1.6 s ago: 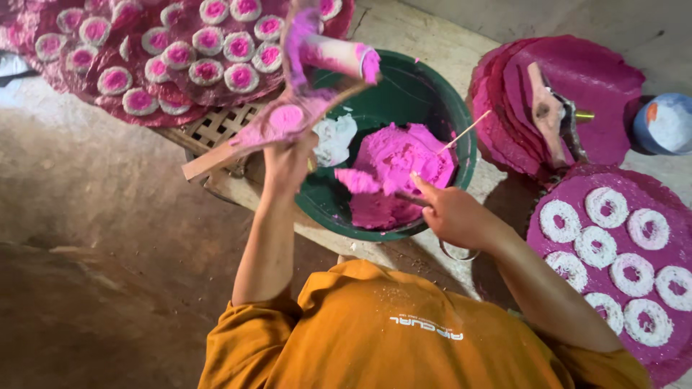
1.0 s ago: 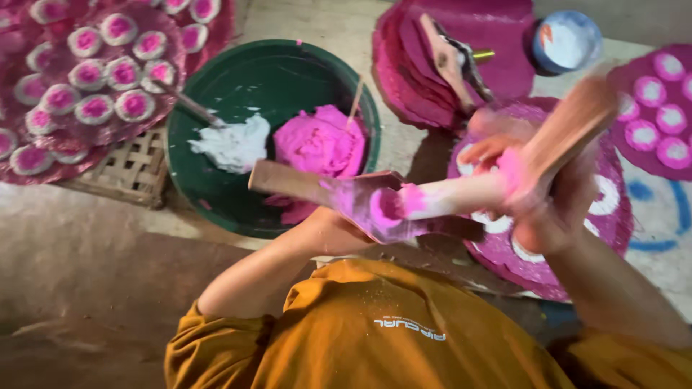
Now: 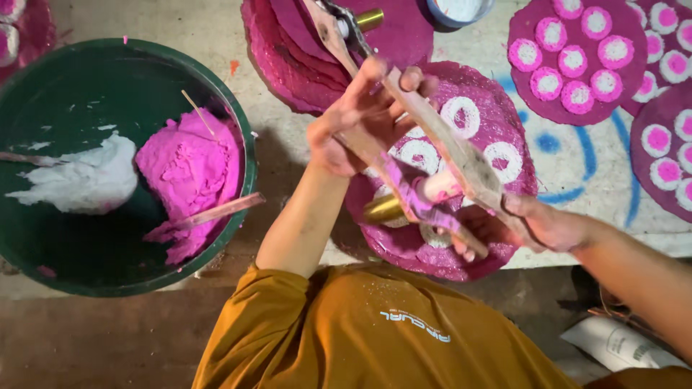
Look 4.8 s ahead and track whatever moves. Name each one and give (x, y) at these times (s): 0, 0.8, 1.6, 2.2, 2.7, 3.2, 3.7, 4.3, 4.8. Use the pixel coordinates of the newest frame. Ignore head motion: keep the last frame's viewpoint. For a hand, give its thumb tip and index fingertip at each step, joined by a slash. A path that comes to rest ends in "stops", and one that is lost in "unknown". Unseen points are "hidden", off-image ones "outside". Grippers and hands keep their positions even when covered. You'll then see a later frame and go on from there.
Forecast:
wooden dough press smeared with pink dough: (435, 182) (416, 123) (423, 165) (482, 193) (491, 204) (478, 152) (463, 118) (452, 98) (478, 92)
left hand: (346, 115)/(383, 62) (325, 49)/(348, 33) (349, 85)/(366, 85) (399, 106)/(430, 102) (435, 115)/(449, 124) (409, 54)/(435, 64) (392, 22)/(421, 34) (390, 6)/(402, 23) outside/(434, 5)
right hand: (507, 194)/(459, 211) (463, 141)/(447, 182) (472, 194)/(455, 225) (534, 225)/(491, 247) (526, 235)/(510, 268) (516, 181)/(490, 206) (502, 145)/(487, 175) (485, 116)/(477, 151) (518, 118)/(503, 156)

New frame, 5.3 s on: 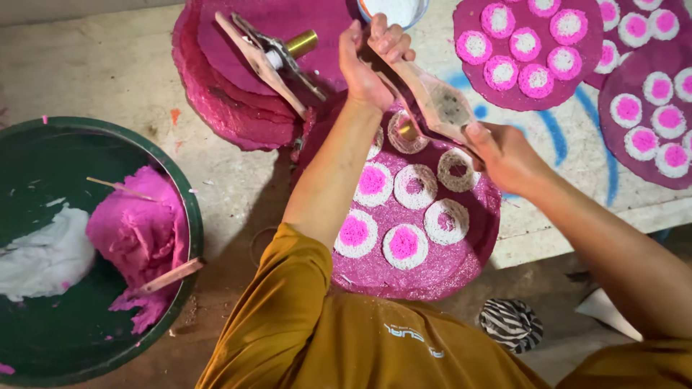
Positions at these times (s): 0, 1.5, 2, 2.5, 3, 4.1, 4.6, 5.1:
wooden dough press smeared with pink dough: (436, 106) (489, 174) (504, 175) (525, 169) (626, 177) outside (98, 323) (129, 302)
wooden spatula with pink dough: (160, 282) (160, 282) (160, 282) (160, 282) (160, 282) (160, 282) (160, 282) (169, 264)
left hand: (359, 23)/(375, 40) (420, 88)/(431, 104) (435, 88)/(446, 105) (453, 134)/(458, 153) (474, 180)/(508, 152) outside/(133, 381) (144, 361)/(158, 332) (135, 360)/(139, 337)
right hand: (473, 121)/(473, 147) (530, 197)/(522, 227) (530, 200)/(524, 199) (563, 207)/(539, 221) (634, 242)/(575, 233) outside (144, 280)/(82, 267) (144, 333)/(111, 380)

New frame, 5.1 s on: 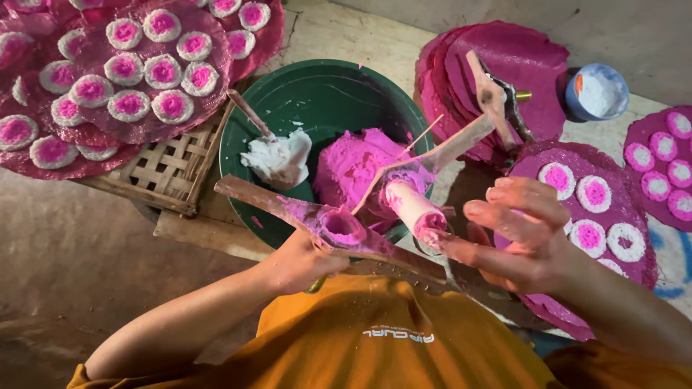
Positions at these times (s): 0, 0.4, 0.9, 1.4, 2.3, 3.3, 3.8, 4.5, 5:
wooden dough press smeared with pink dough: (368, 214) (344, 212) (252, 177) (244, 176) (328, 168) (298, 169) (287, 164) (265, 122) (274, 106)
wooden spatula with pink dough: (389, 206) (375, 202) (360, 198) (374, 172) (406, 161) (381, 186) (372, 177) (353, 138) (349, 136)
left hand: (345, 259)/(357, 244) (329, 250)/(341, 229) (281, 187)/(240, 165) (277, 180)/(237, 159) (329, 186)/(328, 152) (322, 196)/(315, 167) (313, 186)/(304, 158) (294, 139)/(270, 103) (295, 125)/(274, 86)
right hand: (463, 229)/(444, 246) (455, 204)/(429, 194) (383, 192)/(380, 189) (408, 175)/(365, 166) (445, 168)/(420, 156) (447, 196)/(421, 172) (454, 197)/(424, 177) (415, 176)/(404, 151) (371, 181)/(366, 160)

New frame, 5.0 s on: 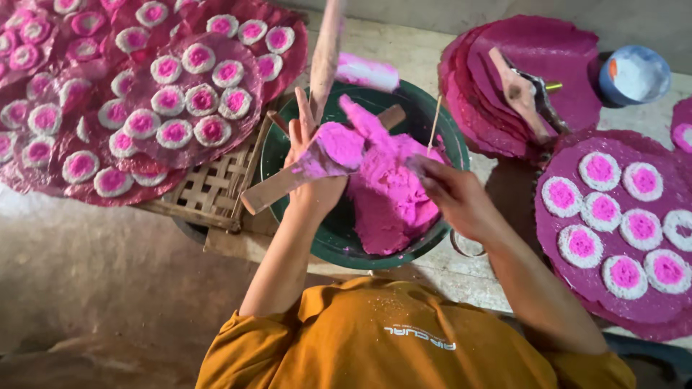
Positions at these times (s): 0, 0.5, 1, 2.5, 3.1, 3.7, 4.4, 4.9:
wooden dough press smeared with pink dough: (327, 128) (300, 93) (627, 279) outside outside (487, 188) (454, 184) (454, 184)
wooden spatula with pink dough: (395, 147) (404, 203) (455, 236) stops
round pink mat with nine white dough rings: (625, 229) (625, 229) (625, 229) (625, 229) (625, 229) (625, 229) (615, 238) (624, 245)
left hand: (346, 143)/(325, 110) (335, 146)/(330, 115) (549, 298)/(554, 281) outside outside (520, 120)/(506, 123) (541, 162)/(538, 153) (556, 179)/(547, 170)
right hand: (421, 189)/(414, 168) (422, 226)/(420, 187) outside outside outside outside (681, 280)/(691, 281) outside

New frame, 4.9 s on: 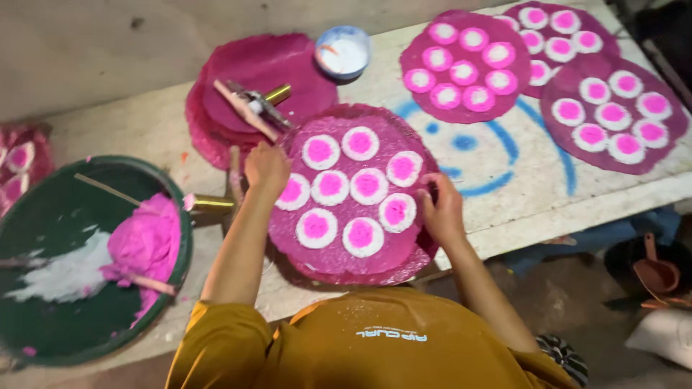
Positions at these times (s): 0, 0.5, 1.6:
wooden dough press smeared with pink dough: (229, 205) (229, 205) (208, 221)
round pink mat with nine white dough rings: (351, 192) (427, 175) (488, 150)
left hand: (288, 159)/(279, 154) (365, 130)/(358, 125) (244, 238)/(209, 229)
right hand: (420, 189)/(425, 181) (503, 171)/(501, 160) (417, 157)/(408, 134)

